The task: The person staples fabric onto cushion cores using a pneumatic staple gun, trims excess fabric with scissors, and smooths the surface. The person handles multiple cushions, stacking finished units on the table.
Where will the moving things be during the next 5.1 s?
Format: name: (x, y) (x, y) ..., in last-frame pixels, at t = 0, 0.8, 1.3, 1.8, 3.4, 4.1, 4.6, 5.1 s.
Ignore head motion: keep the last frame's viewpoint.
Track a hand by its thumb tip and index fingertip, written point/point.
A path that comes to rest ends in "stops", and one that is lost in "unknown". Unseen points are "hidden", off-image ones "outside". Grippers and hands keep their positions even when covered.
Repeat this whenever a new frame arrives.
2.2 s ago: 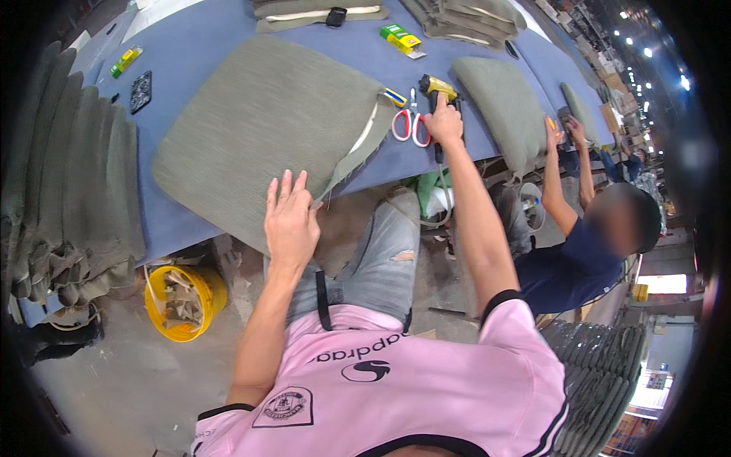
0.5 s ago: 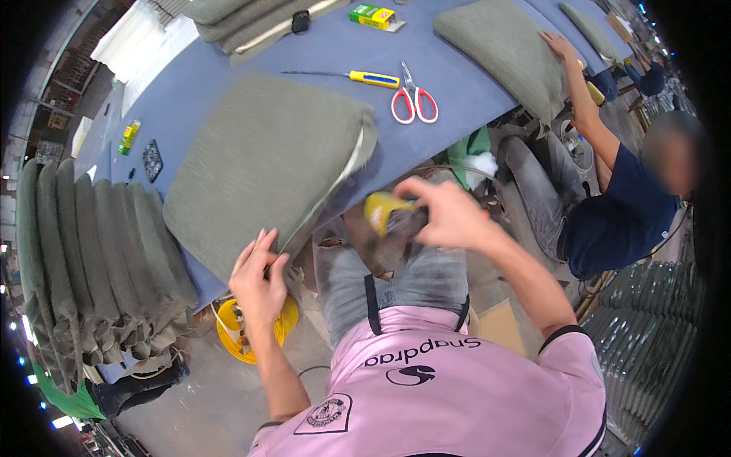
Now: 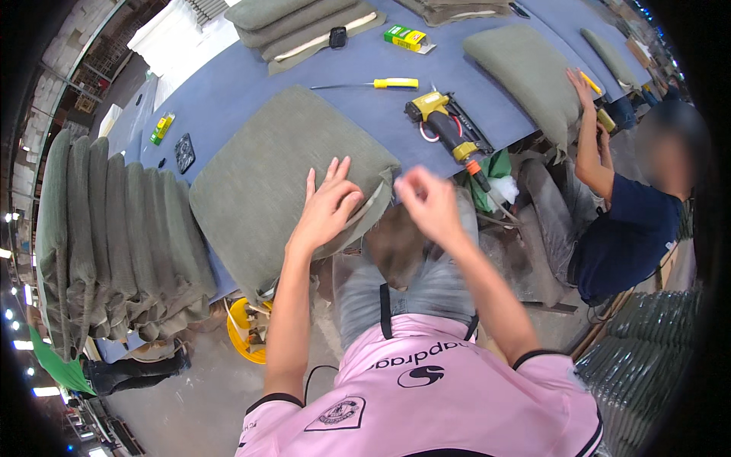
yellow pneumatic staple gun: (440, 120) (441, 113) (445, 215) (386, 237) (418, 199) (421, 202) (422, 199) (414, 208)
left hand: (358, 203)/(354, 196) (347, 205)/(352, 199) (350, 201)/(350, 195) (354, 200)/(351, 200) (388, 166)/(372, 167) (384, 171)/(370, 170) (376, 178)/(358, 178) (377, 179)/(359, 181)
right hand: (396, 186)/(406, 188) (437, 141)/(445, 113) (423, 233)/(423, 212) (380, 256)/(385, 236) (411, 221)/(414, 205) (411, 220)/(415, 206) (410, 219)/(419, 211) (405, 227)/(411, 217)

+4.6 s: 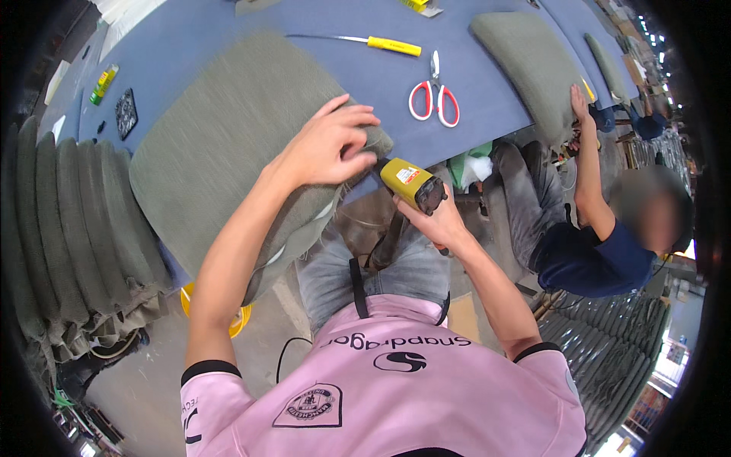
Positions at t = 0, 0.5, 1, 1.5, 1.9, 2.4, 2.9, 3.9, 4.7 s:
yellow pneumatic staple gun: (411, 185) (403, 196) (399, 198) (396, 201) (394, 209) (391, 205) (387, 212) (377, 210) (375, 211)
left hand: (362, 159)/(342, 157) (363, 159)/(341, 160) (354, 161)/(333, 164) (346, 171)/(324, 174) (345, 167)/(325, 170) (348, 166)/(328, 169) (351, 172)/(330, 172) (330, 182)/(305, 175) (335, 179)/(308, 176)
right hand: (396, 206)/(404, 196) (390, 216)/(396, 203) (388, 217)/(393, 202) (386, 216)/(392, 206) (380, 235)/(383, 203) (377, 229)/(381, 208) (374, 227)/(381, 216) (372, 231)/(378, 201) (370, 234)/(376, 204)

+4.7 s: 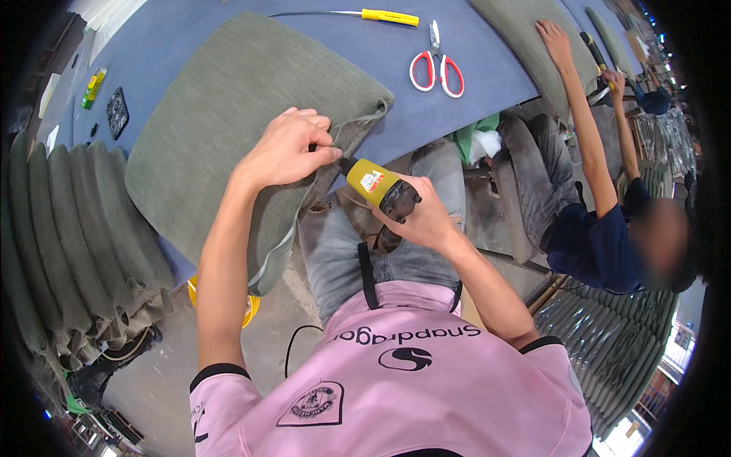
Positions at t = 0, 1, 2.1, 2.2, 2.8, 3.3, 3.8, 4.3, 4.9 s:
yellow pneumatic staple gun: (380, 189) (377, 194) (371, 200) (367, 202) (389, 177) (470, 57) (452, 44) (454, 45) (459, 49)
left hand: (336, 156)/(306, 154) (332, 168)/(304, 160) (318, 183)/(292, 177) (314, 181)/(288, 173) (298, 181)/(292, 183) (419, 348)/(443, 335) (441, 343)/(463, 328) (434, 347)/(449, 328) (576, 364)/(593, 370)
right hand: (376, 213)/(381, 180) (367, 210)/(368, 189) (362, 229)/(358, 194) (364, 230)/(361, 192) (377, 200)/(383, 184) (462, 70)/(473, 75) (462, 72)/(460, 69) stops

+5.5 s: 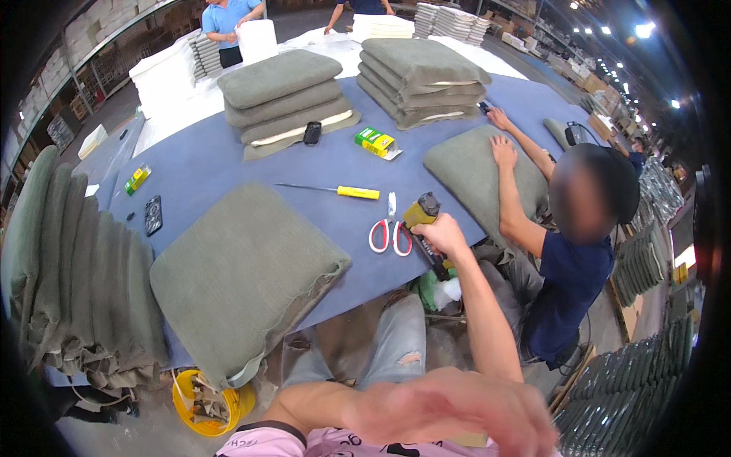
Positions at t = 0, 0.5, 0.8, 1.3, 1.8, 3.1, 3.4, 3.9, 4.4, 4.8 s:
yellow pneumatic staple gun: (421, 217) (421, 215) (421, 215) (419, 215) (417, 213) (419, 214) (420, 213) (424, 222) (398, 314) (335, 338)
left hand: (382, 384)/outside (458, 402)/outside (483, 410)/outside unknown
right hand: (414, 229)/(424, 237) (416, 231)/(425, 230) (416, 231)/(425, 231) (415, 230)/(423, 231) (414, 229)/(423, 230) (415, 229)/(425, 228) (414, 230)/(423, 229) (414, 240)/(425, 250) (377, 335)/(380, 323) (324, 355)/(325, 342)

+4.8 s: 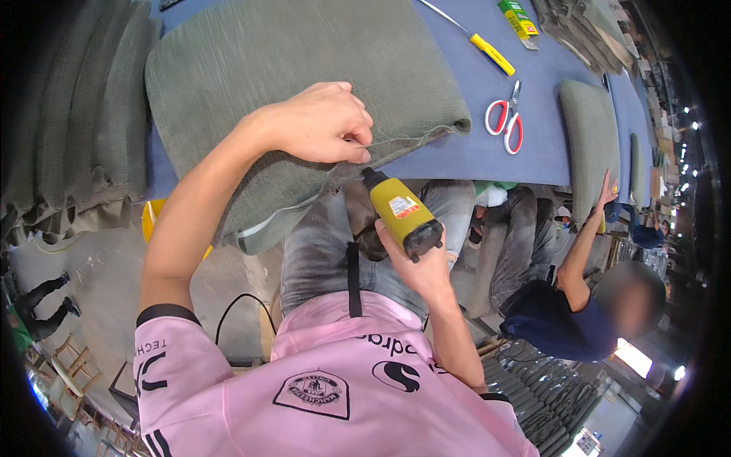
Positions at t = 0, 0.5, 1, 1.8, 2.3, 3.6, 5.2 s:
grey-green fabric cushion: (297, 91) (293, 95) (296, 100) (308, 84) (308, 97) (309, 83) (314, 84)
yellow pneumatic staple gun: (402, 214) (402, 215) (396, 225) (435, 239) (419, 210) (405, 218) (363, 236)
left hand: (360, 162)/(332, 146) (362, 165)/(341, 154) (374, 166)/(349, 156) (383, 149)/(352, 142) (380, 158)/(349, 150) (362, 175)/(336, 163) (331, 186)/(307, 172)
right hand: (378, 230)/(386, 213) (375, 229)/(381, 218) (367, 236)/(376, 225) (404, 252)/(409, 247) (399, 227)/(405, 206) (389, 240)/(395, 214) (359, 263)/(368, 223)

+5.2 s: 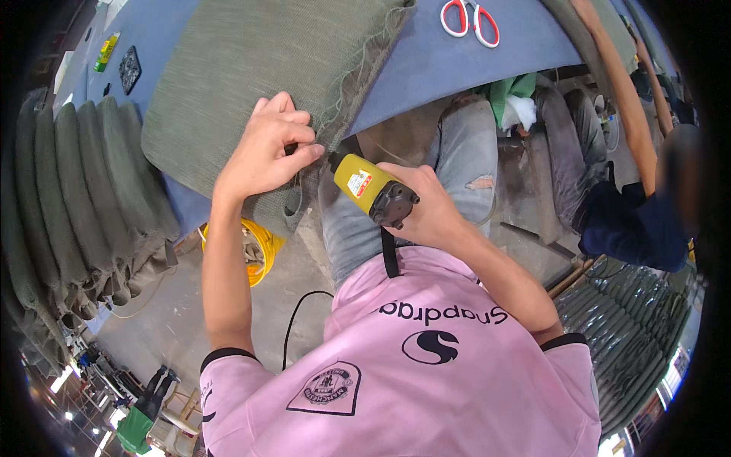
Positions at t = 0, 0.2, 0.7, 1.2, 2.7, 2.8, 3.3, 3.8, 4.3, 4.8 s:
grey-green fabric cushion: (265, 80) (264, 78) (263, 76) (266, 76) (281, 53) stops
yellow pneumatic staple gun: (371, 190) (372, 186) (375, 185) (369, 193) (419, 153) (415, 155) (418, 159) (406, 164) (417, 164) (404, 169)
left hand: (316, 156)/(287, 153) (318, 154)/(293, 152) (323, 153)/(293, 154) (325, 151)/(295, 153) (356, 123)/(322, 121) (358, 123)/(324, 121) (354, 135)/(327, 135) (355, 128)/(323, 131) (347, 142)/(324, 142) (344, 147)/(324, 141)
right hand: (377, 217)/(371, 175) (377, 214)/(373, 176) (375, 206)/(375, 172) (376, 217)/(371, 184) (425, 179)/(416, 149) (422, 180)/(412, 149) (419, 189)/(414, 162) (414, 189)/(407, 159) (416, 191)/(413, 167) (411, 202)/(398, 164)

